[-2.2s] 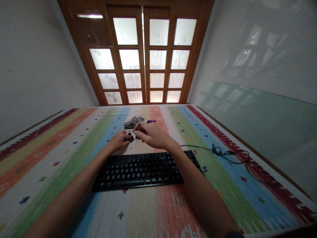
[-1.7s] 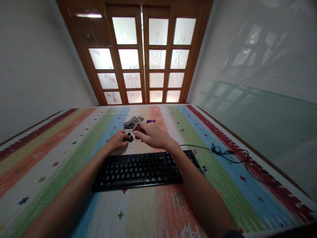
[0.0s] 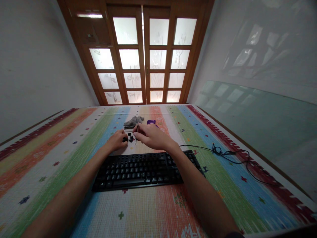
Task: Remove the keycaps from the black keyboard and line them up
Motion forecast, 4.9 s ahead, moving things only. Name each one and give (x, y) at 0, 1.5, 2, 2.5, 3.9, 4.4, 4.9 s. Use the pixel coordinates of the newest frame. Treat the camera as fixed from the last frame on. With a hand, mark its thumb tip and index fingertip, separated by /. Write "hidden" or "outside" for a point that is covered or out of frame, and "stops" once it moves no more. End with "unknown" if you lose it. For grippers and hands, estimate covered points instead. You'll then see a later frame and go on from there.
left hand: (126, 141)/(128, 140) (131, 142)/(131, 140) (131, 141)/(131, 140) (130, 141)/(130, 140) (128, 134)/(130, 136) unknown

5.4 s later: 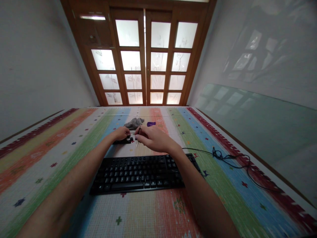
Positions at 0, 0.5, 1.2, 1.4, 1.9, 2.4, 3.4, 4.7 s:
wire keycap puller: (138, 133) (138, 134) (138, 134) (138, 134) (133, 147) (134, 152) (130, 147) (132, 140)
left hand: (126, 136)/(129, 138) (126, 136)/(129, 138) (127, 134)/(129, 137) (126, 129)/(129, 131) (126, 156)/(131, 157) (127, 163)/(130, 162) (129, 165)/(131, 163) (125, 154)/(126, 151)
right hand: (136, 137)/(135, 138) (136, 137)/(135, 138) (136, 138)/(135, 139) (136, 138)/(135, 139) (130, 154)/(130, 155) (130, 156)/(131, 158) (127, 151)/(128, 154) (129, 140)/(130, 144)

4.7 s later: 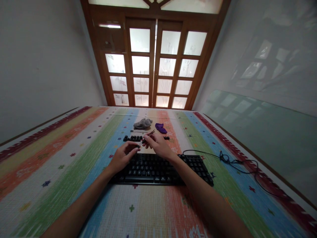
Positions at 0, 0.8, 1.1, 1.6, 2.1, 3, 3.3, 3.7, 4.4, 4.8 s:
wire keycap puller: (146, 137) (145, 139) (146, 139) (147, 139) (155, 131) (157, 129) (157, 130) (158, 130) stops
left hand: (139, 149)/(139, 146) (136, 147)/(138, 144) (135, 144)/(137, 143) (135, 144)/(134, 143) (141, 147)/(143, 148) (140, 149)/(143, 148) (140, 149)/(141, 149) (142, 146)/(142, 149) (142, 145)/(142, 147) (141, 143)/(142, 143)
right hand: (144, 136)/(144, 140) (144, 141)/(142, 141) (145, 141)/(143, 140) (147, 136)/(146, 138) (154, 128)/(153, 131) (156, 127)/(156, 129) (156, 127)/(155, 129) (156, 128)/(155, 130) (156, 128)/(156, 132) (158, 127)/(157, 129)

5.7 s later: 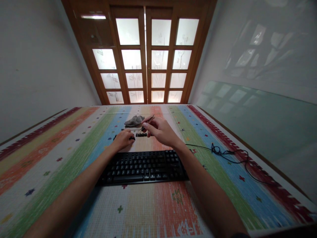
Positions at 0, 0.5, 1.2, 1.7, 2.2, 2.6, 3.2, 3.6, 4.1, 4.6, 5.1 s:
left hand: (133, 140)/(134, 140) (133, 140)/(133, 138) (130, 139)/(131, 139) (129, 139)/(131, 140) (130, 140)/(133, 137) (133, 139)/(135, 139) (133, 139)/(135, 139) (133, 139)/(134, 139) (132, 139)/(135, 137) (132, 141)/(136, 133) (132, 140)/(135, 134)

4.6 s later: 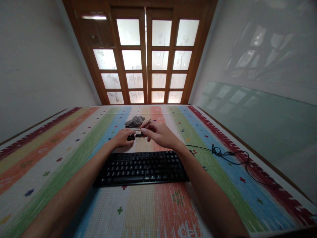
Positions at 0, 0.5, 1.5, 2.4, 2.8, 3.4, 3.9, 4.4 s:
wire keycap puller: (144, 129) (144, 129) (144, 129) (150, 123) (137, 144) (140, 146) (133, 150) (136, 144)
left hand: (132, 141)/(136, 134) (132, 141)/(135, 135) (132, 141)/(134, 139) (119, 139)/(121, 130) (129, 157)/(132, 156) (131, 161)/(135, 160) stops
right hand: (141, 130)/(141, 134) (142, 129)/(142, 133) (142, 130)/(142, 132) (149, 123)/(149, 125) (134, 147)/(134, 148) (135, 151)/(135, 152) (129, 155)/(131, 156) (133, 143)/(135, 149)

